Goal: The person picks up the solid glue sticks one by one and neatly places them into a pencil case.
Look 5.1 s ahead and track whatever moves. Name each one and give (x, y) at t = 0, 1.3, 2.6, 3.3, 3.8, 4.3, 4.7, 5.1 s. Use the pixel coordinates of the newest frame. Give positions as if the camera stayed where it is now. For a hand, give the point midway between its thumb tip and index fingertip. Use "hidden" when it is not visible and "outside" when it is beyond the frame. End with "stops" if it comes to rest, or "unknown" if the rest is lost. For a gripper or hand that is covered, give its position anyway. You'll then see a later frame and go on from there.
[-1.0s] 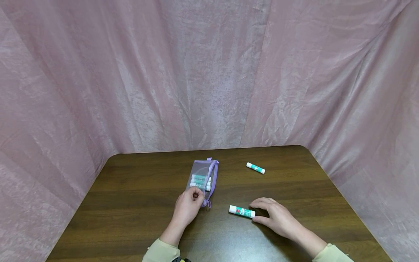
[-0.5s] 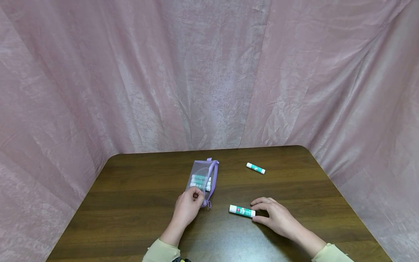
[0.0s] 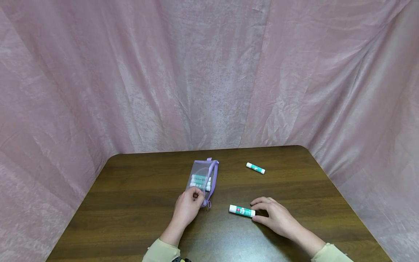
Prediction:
white and green glue stick: (242, 212) (242, 210) (241, 201) (238, 193) (235, 186) (232, 182) (229, 180) (226, 177)
right hand: (249, 214) (249, 211) (248, 204) (245, 195) (242, 189) (238, 184) (235, 182) (232, 180)

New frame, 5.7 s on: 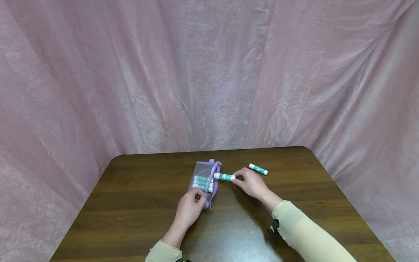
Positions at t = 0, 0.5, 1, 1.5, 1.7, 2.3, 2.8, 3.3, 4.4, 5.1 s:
white and green glue stick: (225, 177) (221, 176) (216, 175) (213, 176) (212, 175) (209, 175) stops
right hand: (231, 179) (227, 178) (222, 176) (219, 177) (218, 176) (215, 176) stops

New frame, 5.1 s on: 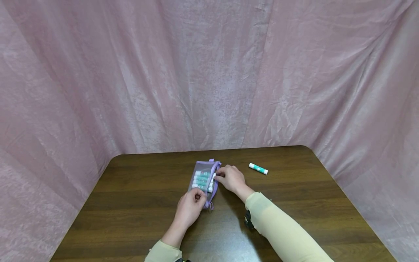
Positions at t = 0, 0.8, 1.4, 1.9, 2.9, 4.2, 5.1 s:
right hand: (213, 175) (214, 175) (216, 176) (219, 177) (227, 180) (238, 184) (248, 182)

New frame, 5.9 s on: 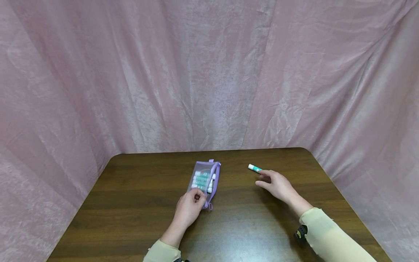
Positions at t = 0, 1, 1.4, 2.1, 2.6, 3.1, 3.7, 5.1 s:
right hand: (255, 177) (261, 169) (262, 168) (261, 169) stops

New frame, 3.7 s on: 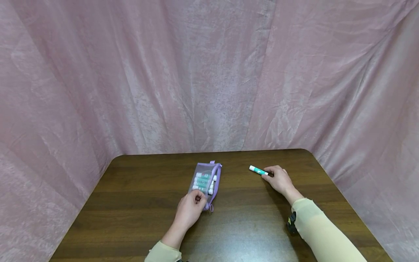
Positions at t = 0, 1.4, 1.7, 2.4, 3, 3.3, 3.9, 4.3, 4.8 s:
white and green glue stick: (259, 171) (258, 171) (259, 171) (259, 171) (259, 171) (258, 170) (256, 172) (253, 172) (247, 172)
right hand: (261, 172) (260, 173) (261, 174) (262, 174) (262, 173) (261, 173) (260, 174) (257, 175) (251, 175)

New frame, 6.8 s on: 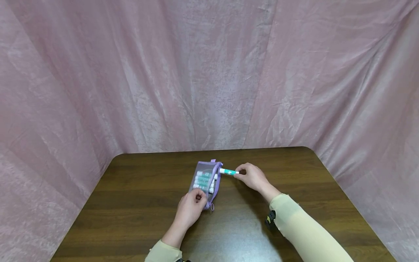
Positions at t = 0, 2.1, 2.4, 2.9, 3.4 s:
white and green glue stick: (229, 172) (215, 171) stops
right hand: (233, 174) (218, 171) (217, 170) (217, 170) (220, 172)

